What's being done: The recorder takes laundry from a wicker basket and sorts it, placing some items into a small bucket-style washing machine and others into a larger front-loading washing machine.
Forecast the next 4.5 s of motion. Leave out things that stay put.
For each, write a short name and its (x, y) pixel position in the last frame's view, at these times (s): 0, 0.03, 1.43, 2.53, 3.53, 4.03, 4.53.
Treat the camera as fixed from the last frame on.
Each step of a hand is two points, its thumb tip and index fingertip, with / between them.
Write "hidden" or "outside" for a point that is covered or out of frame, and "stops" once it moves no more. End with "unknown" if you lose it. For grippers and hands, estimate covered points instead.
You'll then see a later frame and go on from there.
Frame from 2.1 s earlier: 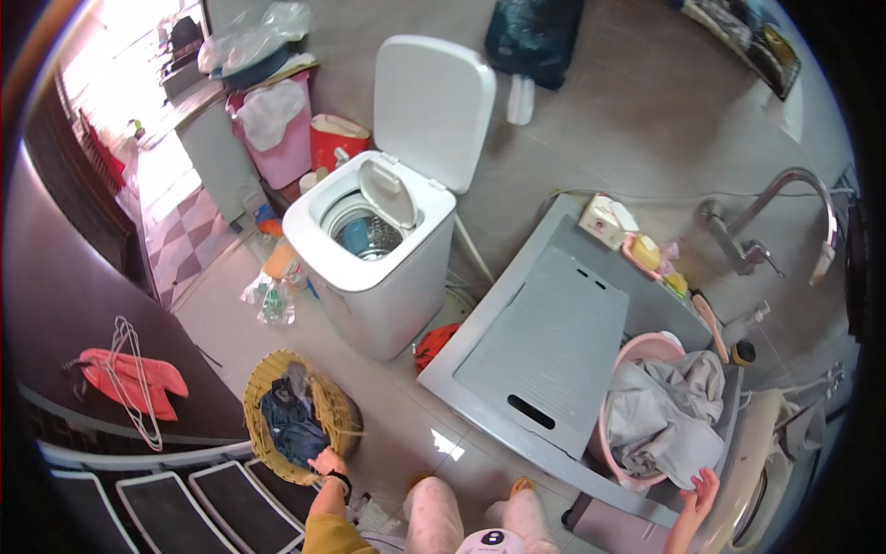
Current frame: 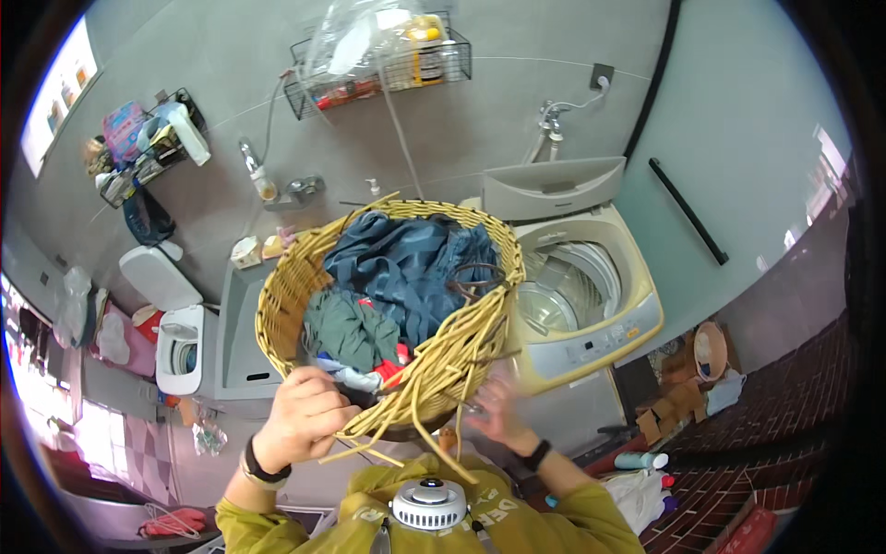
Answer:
woven wicker laundry basket: (389, 316) (387, 318) (376, 339) stops
blue satin shirt: (413, 266) (406, 268) (695, 181) (553, 286) hidden hidden hidden
gray striped garment: hidden hidden (462, 306) (460, 304) (647, 155) (582, 251) hidden
dark gray striped garment: hidden hidden (427, 259) (427, 260) (406, 286) stops
blue satin pants: hidden hidden (378, 284) (379, 287) (390, 319) stops
green shirt: (349, 330) (343, 332) (331, 377) stops
red and blue garment: (392, 368) (384, 370) (374, 419) stops
left hand: (350, 427)/(360, 417) (344, 426)/(352, 413) (340, 445)/(300, 420) (341, 442)/(304, 419) (325, 439)/(302, 422) (334, 439)/(301, 417) (341, 443)/(304, 419)
right hand: (465, 414)/(471, 393) (477, 407)/(482, 390) (760, 38)/(757, 51) (518, 219)/(504, 194) (767, 37)/(761, 32) (594, 190)/(585, 174) (436, 296)/(439, 286)

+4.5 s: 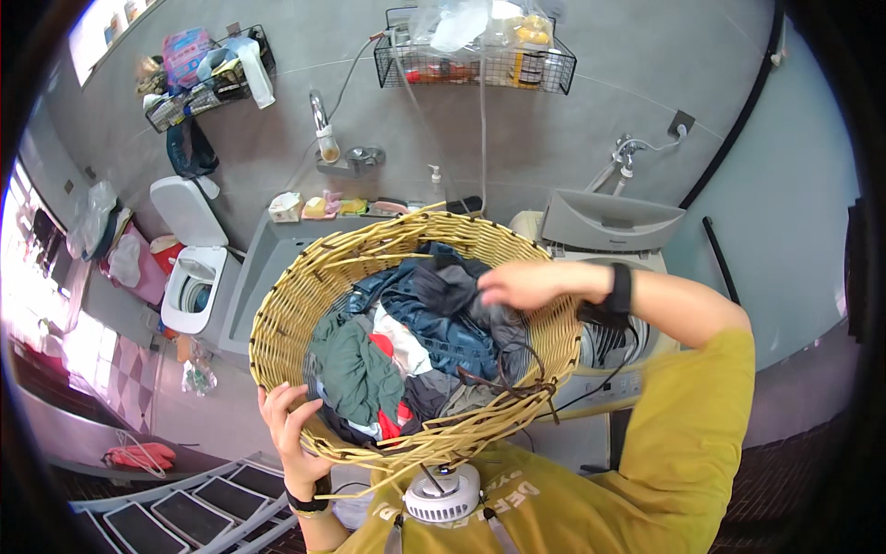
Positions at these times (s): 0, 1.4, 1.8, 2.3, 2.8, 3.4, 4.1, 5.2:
woven wicker laundry basket: (414, 337) (414, 335) (416, 332) (414, 334) (409, 337) (413, 337) (408, 340) (442, 330)
dark gray striped garment: (454, 291) (571, 294) (705, 182) (603, 328) (603, 328) hidden hidden hidden
blue satin pants: (429, 321) (433, 302) (439, 302) (438, 305) (443, 294) (680, 266) hidden hidden
green shirt: (356, 368) (355, 369) (357, 369) (356, 370) (352, 370) (357, 364) (352, 366) (95, 257)
red and blue garment: (393, 420) (391, 420) (390, 416) (396, 416) (389, 419) (393, 417) (391, 421) (433, 413)
white garment with red print: (401, 341) (400, 342) (403, 343) (401, 341) (403, 332) (416, 318) (409, 320) (445, 319)
left hand: (350, 439)/(316, 406) (329, 430)/(309, 410) (331, 431)/(305, 408) (345, 436)/(312, 408) (348, 438)/(315, 406) (347, 435)/(317, 408) (290, 455)/(294, 407) (117, 193)/(124, 164)
right hand: (483, 308)/(485, 298) (605, 243)/(599, 237) (818, 164)/(805, 161) (570, 240)/(567, 227) (499, 302)/(497, 294) (794, 151)/(788, 143) (566, 315)/(559, 330) (594, 324)/(589, 304)

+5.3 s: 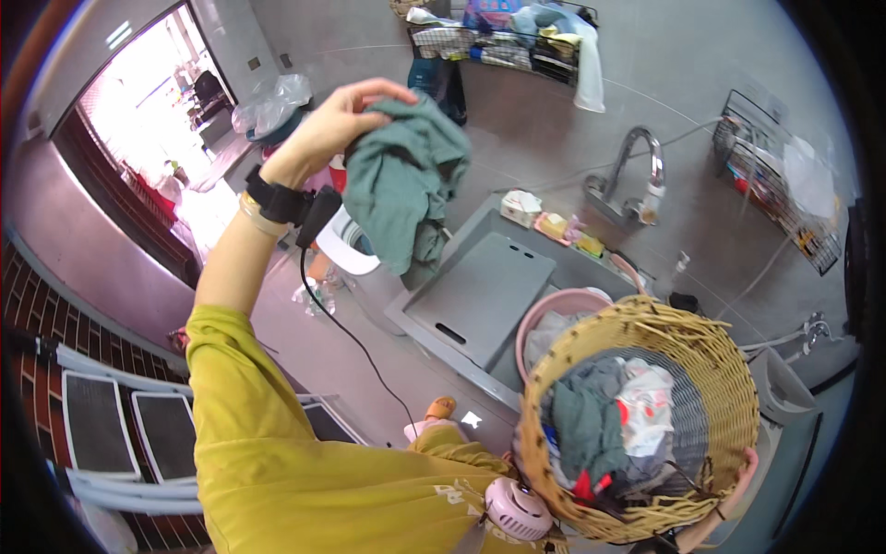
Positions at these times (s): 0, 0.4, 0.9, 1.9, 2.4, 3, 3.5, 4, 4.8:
woven wicker laundry basket: (637, 418) (649, 438) (654, 459) (647, 437) (653, 436) (655, 454) (639, 446) (632, 422) (637, 424)
green shirt: (404, 180) (353, 189) hidden hidden (352, 215) hidden hidden hidden hidden
green pants: (587, 420) (631, 452) (622, 479) (574, 222) (328, 139) (341, 200) hidden hidden hidden
white garment with blue trim: hidden hidden hidden (546, 465) (618, 447) (588, 449) (560, 450) (555, 458) (633, 365)
red and blue garment: (590, 485) (616, 500) (603, 520) (582, 482) (624, 446) (632, 466) (595, 462) (602, 467) (596, 444)
white garment with red print: (645, 406) (665, 422) (667, 434) (642, 407) (663, 414) (673, 436) (648, 420) (644, 405) (649, 412)
blue-gray garment: hidden hidden hidden hidden hidden hidden (603, 398) (606, 372) hidden
left hand: (391, 127)/(413, 104) (353, 175)/(355, 171) (441, 194)/(464, 183) (530, 76)/(549, 40) (241, 34)/(250, 31) (325, 148)/(328, 142) (540, 253)/(598, 232) (540, 451)/(570, 464) (666, 354)/(682, 334)

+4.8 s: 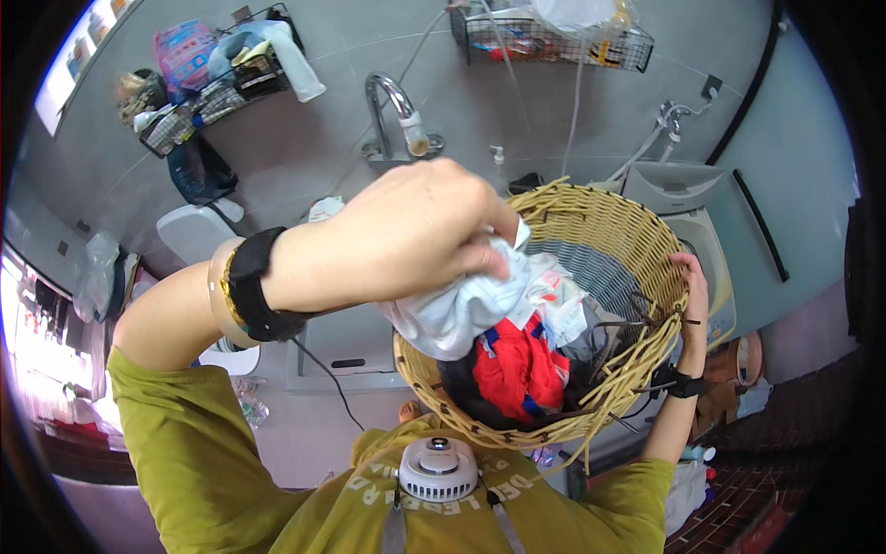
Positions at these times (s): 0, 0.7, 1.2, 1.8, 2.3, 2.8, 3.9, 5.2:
woven wicker laundry basket: (554, 316) (575, 309) (602, 331) (586, 310) (547, 311) (572, 306) (550, 316) (550, 315)
white garment with blue trim: (457, 302) (171, 303) (220, 312) hidden hidden hidden hidden hidden
red and blue garment: (519, 367) (567, 345) (601, 362) (489, 398) (499, 375) (137, 264) (244, 333) (244, 333)
white garment with red print: (556, 298) (578, 285) (610, 299) (560, 286) (545, 297) (567, 296) (547, 305) (655, 206)
blue-gray garment: hidden hidden hidden hidden hidden (523, 303) (489, 309) (538, 319)
dark purple garment: hidden hidden hidden hidden hidden (591, 358) (514, 388) (515, 383)
left hand: (483, 268)/(487, 237) (135, 282)/(126, 287) (188, 300)/(188, 294) (476, 367)/(484, 361) (469, 344)/(498, 333) (119, 281)/(125, 252) (442, 357)/(435, 297) (425, 367)/(430, 314)
right hand: (687, 271)/(674, 261) (695, 263)/(683, 256) (704, 260)/(693, 254) (692, 261)/(679, 255) (685, 265)/(669, 255) (696, 256)/(683, 247) (685, 271)/(672, 259) (714, 128)/(702, 122)

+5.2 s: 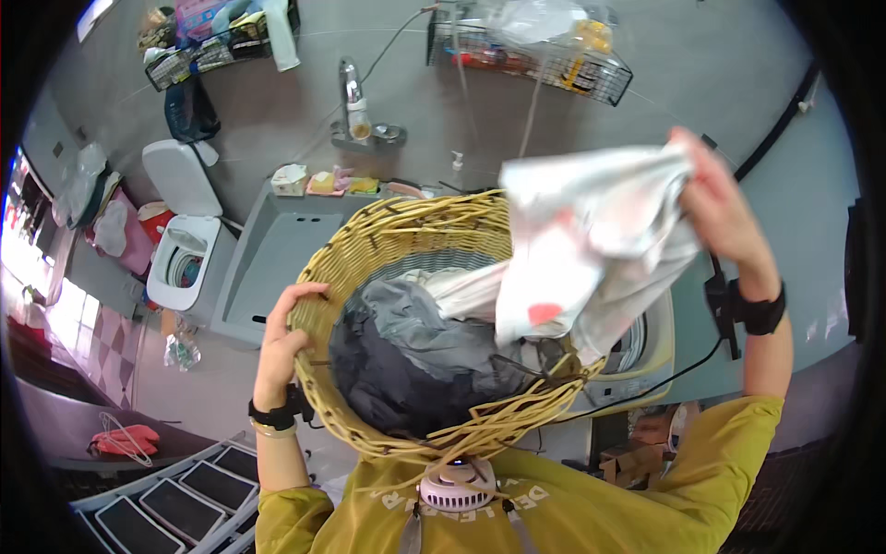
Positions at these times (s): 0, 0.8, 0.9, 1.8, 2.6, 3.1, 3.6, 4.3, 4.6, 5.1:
woven wicker laundry basket: (443, 330) (435, 320) (431, 319) (455, 323) (451, 329) (450, 323) (450, 325) (460, 324) (449, 327) (436, 331)
white garment with red print: (588, 249) (721, 287) (711, 285) hidden hidden (629, 321) stops
blue-gray garment: (429, 330) (398, 324) (392, 326) (440, 330) (598, 309) (753, 272) (697, 278) (640, 322) (640, 322) hidden
dark purple garment: (388, 385) (384, 374) (379, 372) (397, 384) (435, 351) (417, 351) (413, 354) (428, 357) (426, 360) (504, 295)
left hand: (306, 342)/(323, 294) (280, 332)/(288, 282) (271, 330)/(279, 281) (303, 341)/(312, 293) (301, 342)/(310, 292) (287, 340)/(293, 288) (286, 341)/(291, 288) (299, 340)/(306, 289) (297, 346)/(306, 297) (303, 345)/(314, 297)
right hand: (678, 178)/(665, 167) (783, 225)/(783, 225) (766, 228)/(765, 234) (467, 336)/(461, 322) unknown

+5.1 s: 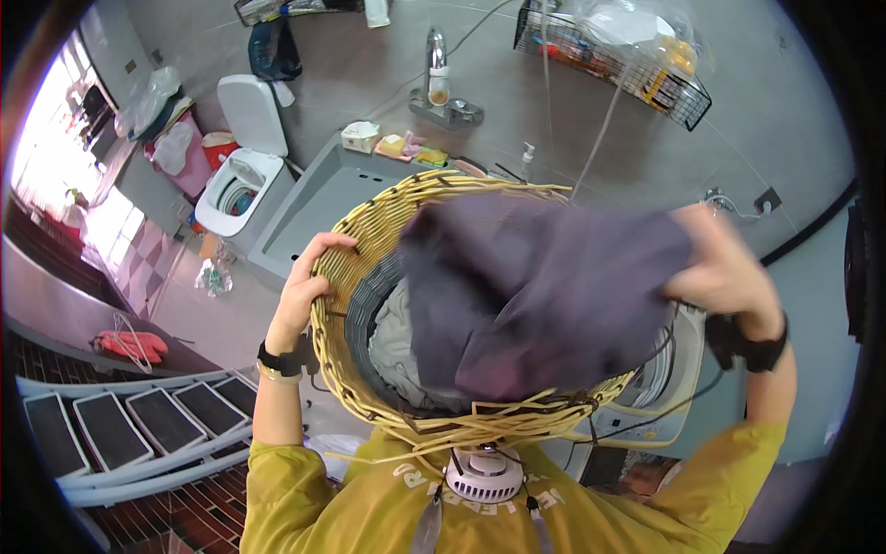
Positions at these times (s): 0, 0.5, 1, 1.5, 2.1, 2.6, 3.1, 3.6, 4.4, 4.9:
woven wicker laundry basket: (464, 312) (475, 316) (462, 314) (464, 312) (461, 313) (452, 312) (391, 265) (322, 205) (360, 206) (360, 206)
dark purple garment: (540, 291) (785, 313) (753, 293) (728, 334) (716, 352) (642, 437) (610, 431) (586, 425) (626, 399) (622, 385)
left hand: (328, 289)/(352, 246) (326, 289)/(347, 243) (307, 288)/(327, 241) (314, 284)/(336, 236) (310, 279)/(329, 230) (310, 273)/(321, 234) (239, 199)/(259, 178) (204, 209)/(215, 206) (564, 360)/(564, 353) (623, 343)/(636, 313)

